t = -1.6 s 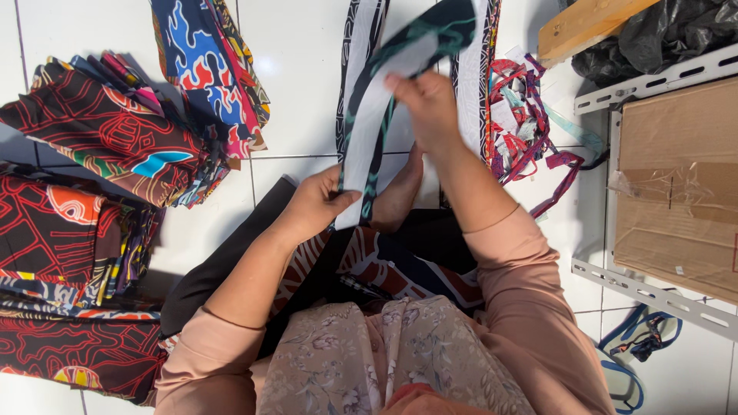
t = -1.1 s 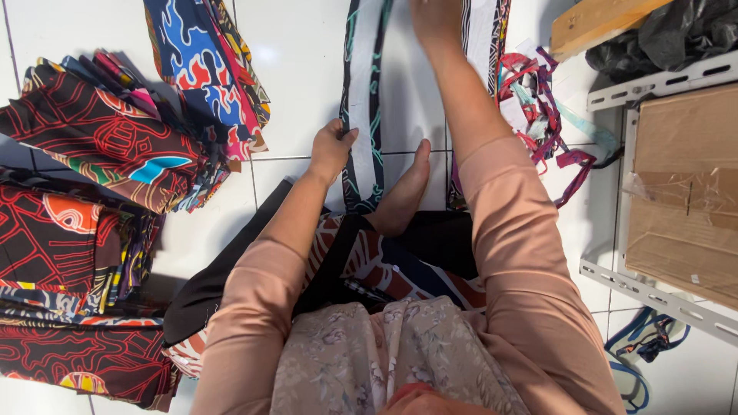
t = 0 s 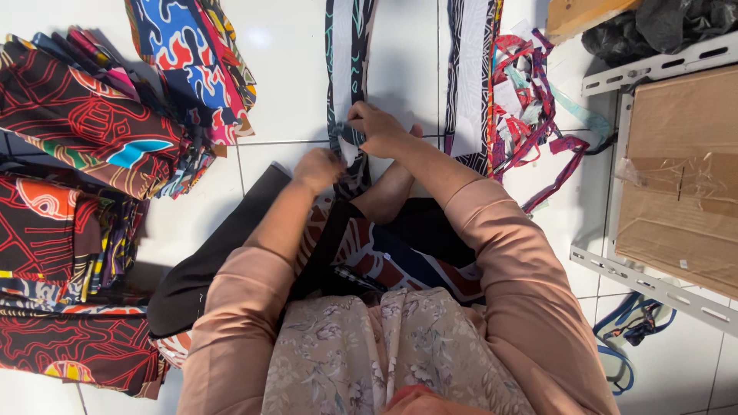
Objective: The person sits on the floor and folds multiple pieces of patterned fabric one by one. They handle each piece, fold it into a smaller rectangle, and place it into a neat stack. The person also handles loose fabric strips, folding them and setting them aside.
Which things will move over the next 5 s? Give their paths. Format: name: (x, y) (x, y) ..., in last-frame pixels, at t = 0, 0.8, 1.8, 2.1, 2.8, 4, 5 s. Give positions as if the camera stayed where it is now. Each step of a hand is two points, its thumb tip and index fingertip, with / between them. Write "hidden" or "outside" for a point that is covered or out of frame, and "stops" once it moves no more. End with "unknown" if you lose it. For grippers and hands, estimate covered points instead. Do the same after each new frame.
black and teal fabric strip: (344, 69) (343, 54) (343, 49) (342, 55) (338, 75) (391, 55) (369, 61)
stack of patterned fabric strips: (349, 104) (370, 95) (365, 84) (367, 78) (371, 92) (360, 97) (349, 98)
left hand: (344, 160)/(338, 164) (348, 150)/(342, 141) (318, 106)/(322, 101) (319, 104)/(323, 94) (347, 157)/(325, 138) (336, 154)/(321, 146) (311, 125)/(319, 146)
right hand: (360, 144)/(348, 123) (361, 90)/(367, 87) (340, 96)/(346, 108) (337, 107)/(344, 112) (350, 117)/(360, 113) (358, 90)/(353, 103) (348, 107)/(352, 112)

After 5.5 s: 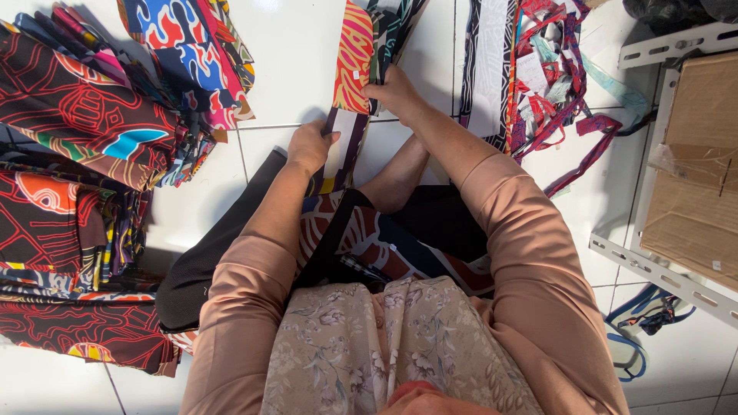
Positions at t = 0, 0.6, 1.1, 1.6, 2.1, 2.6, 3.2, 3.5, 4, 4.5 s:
black and teal fabric strip: (390, 32) (365, 43) (400, 25) (400, 28) (397, 29) (370, 38) (372, 39) (376, 38) (370, 39) (363, 39)
left hand: (337, 129)/(327, 132) (319, 97)/(325, 123) (343, 136)/(332, 144) (341, 121)/(328, 111) (338, 119)/(330, 121) (314, 91)/(336, 88) (330, 128)/(315, 128) (339, 140)/(326, 138) (332, 112)/(329, 115) (328, 103)/(320, 110)
right hand: (364, 90)/(359, 81) (349, 98)/(356, 95) (372, 63)/(366, 67) (365, 70)/(361, 78) (366, 72)/(360, 82) (355, 103)/(353, 99) (355, 94)/(352, 88) (357, 92)/(353, 86) (353, 97)/(352, 88) (352, 103)/(359, 96)

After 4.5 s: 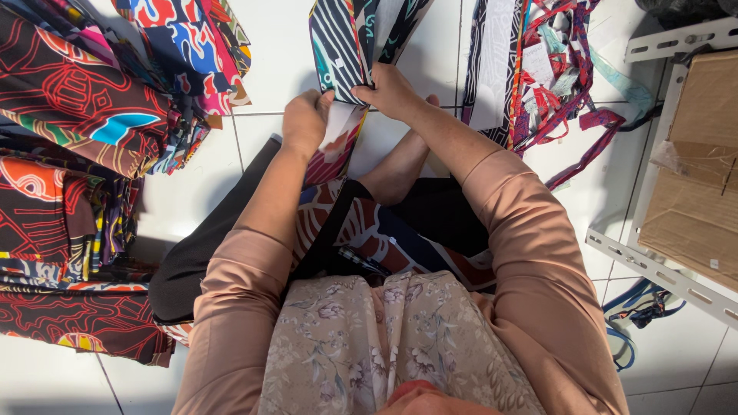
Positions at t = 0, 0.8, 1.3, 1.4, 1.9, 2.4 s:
black and teal fabric strip: (369, 25) (372, 29) (369, 27) (375, 30) (374, 33) (370, 44)
left hand: (331, 91)/(322, 98) (332, 111)/(315, 114) (339, 92)/(319, 100) (340, 92)/(319, 98) (343, 85)/(327, 71) (344, 77)/(328, 77)
right hand: (356, 92)/(363, 85) (354, 81)/(351, 77) (362, 72)/(355, 86) (364, 67)/(357, 81) (356, 81)/(366, 102) (352, 96)/(365, 103)

